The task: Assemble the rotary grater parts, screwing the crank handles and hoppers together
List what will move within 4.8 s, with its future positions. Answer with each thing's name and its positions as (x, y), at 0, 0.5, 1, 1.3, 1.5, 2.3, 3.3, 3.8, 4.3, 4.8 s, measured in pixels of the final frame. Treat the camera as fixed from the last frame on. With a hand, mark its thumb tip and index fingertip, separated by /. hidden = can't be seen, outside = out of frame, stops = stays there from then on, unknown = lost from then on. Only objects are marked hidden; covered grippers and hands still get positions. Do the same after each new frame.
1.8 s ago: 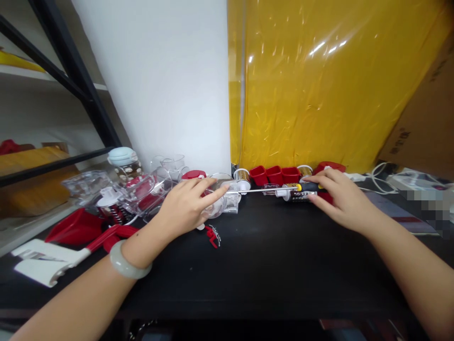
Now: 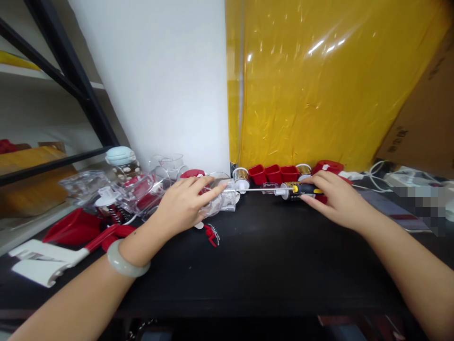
right hand: (304, 196)/(300, 186) (307, 192)/(304, 181) (307, 193)/(298, 182) (308, 189)/(303, 177) (309, 190)/(304, 180) (311, 189)/(303, 178) (309, 189)/(301, 181) (308, 193)/(302, 182) (309, 191)/(300, 181) (310, 192)/(301, 185)

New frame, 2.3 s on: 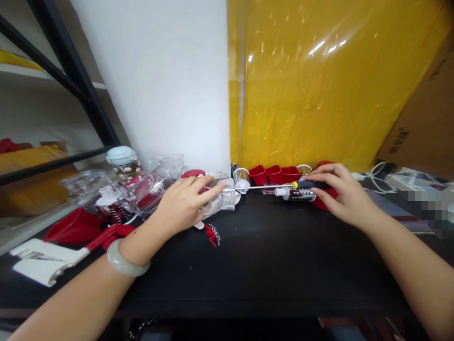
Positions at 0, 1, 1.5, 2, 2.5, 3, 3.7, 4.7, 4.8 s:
black and yellow screwdriver: (292, 186) (290, 188) (292, 190) (290, 188) (292, 190) (294, 191) (295, 191) (289, 209) (289, 210)
left hand: (209, 202)/(223, 184) (208, 202)/(223, 185) (208, 201)/(222, 183) (208, 201)/(222, 183) (208, 202)/(223, 186) (206, 201)/(224, 186) (205, 199)/(225, 187) (200, 197)/(225, 190) (200, 198)/(225, 191)
right hand: (313, 190)/(304, 179) (310, 190)/(302, 182) (309, 194)/(303, 183) (310, 191)/(301, 181) (311, 193)/(302, 185) (313, 194)/(306, 189) (314, 194)/(307, 189) (306, 209)/(296, 206) (306, 210)/(296, 206)

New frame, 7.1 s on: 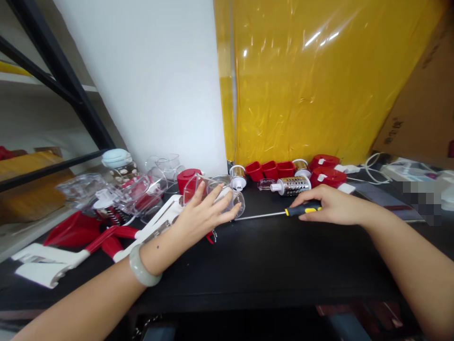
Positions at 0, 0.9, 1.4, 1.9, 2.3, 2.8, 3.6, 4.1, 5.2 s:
black and yellow screwdriver: (283, 213) (291, 205) (291, 203) (292, 196) (297, 174) (283, 194) (282, 194) (283, 201) (284, 198)
clear plastic grater hopper: (216, 199) (208, 190) (171, 164) (175, 197) (198, 173) (202, 190) (205, 195) stops
left hand: (218, 208)/(239, 207) (199, 200)/(229, 191) (175, 178)/(164, 147) (174, 197)/(189, 180) (202, 187)/(195, 157) (200, 201)/(203, 176) (202, 206)/(208, 181) (201, 200)/(207, 178) (202, 201)/(209, 180)
right hand: (300, 220)/(292, 211) (307, 209)/(301, 206) (306, 207)/(301, 205) (309, 202)/(301, 199) (311, 186)/(306, 174) (298, 201)/(290, 191) (299, 199)/(290, 190) (297, 209)/(288, 200) (298, 198)/(303, 198)

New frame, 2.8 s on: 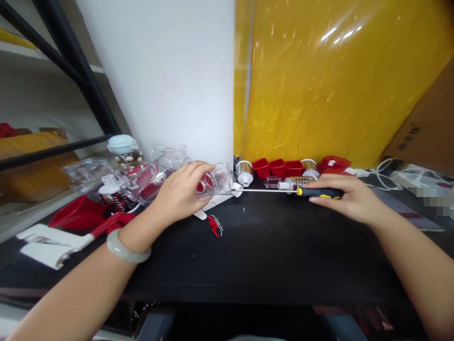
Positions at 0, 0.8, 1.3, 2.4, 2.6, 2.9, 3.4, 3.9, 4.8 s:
right hand: (311, 200)/(303, 189) (313, 198)/(305, 188) (309, 208)/(300, 198) (312, 197)/(316, 197) (305, 200)/(310, 193) (308, 199)/(302, 182) (312, 196)/(311, 186) (317, 188)/(310, 168) (319, 186)/(318, 167)

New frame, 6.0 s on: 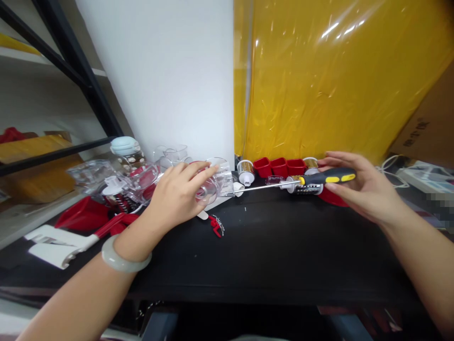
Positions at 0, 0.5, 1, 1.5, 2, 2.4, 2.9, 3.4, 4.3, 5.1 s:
black and yellow screwdriver: (297, 182) (294, 182) (295, 185) stops
left hand: (210, 191)/(217, 167) (211, 191)/(217, 167) (210, 191)/(218, 168) (207, 189)/(215, 166) (206, 188)/(213, 166) (206, 188)/(215, 167) (205, 188)/(214, 166) stops
right hand: (325, 183)/(327, 156) (327, 182)/(330, 165) (329, 181)/(330, 175) (320, 179)/(317, 178) (316, 178)/(311, 185) (318, 174)/(307, 177) (312, 189)/(310, 168) (317, 184)/(311, 180) (322, 175)/(311, 172) (314, 180)/(309, 184)

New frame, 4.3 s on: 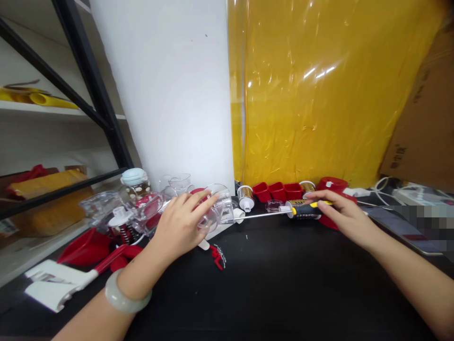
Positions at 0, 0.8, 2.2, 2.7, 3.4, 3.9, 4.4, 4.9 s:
right hand: (314, 203)/(305, 199) (309, 208)/(306, 210) (315, 203)/(309, 204) (318, 196)/(306, 200) (313, 203)/(307, 205) (311, 204)/(304, 210) (314, 201)/(306, 201) (315, 204)/(310, 201)

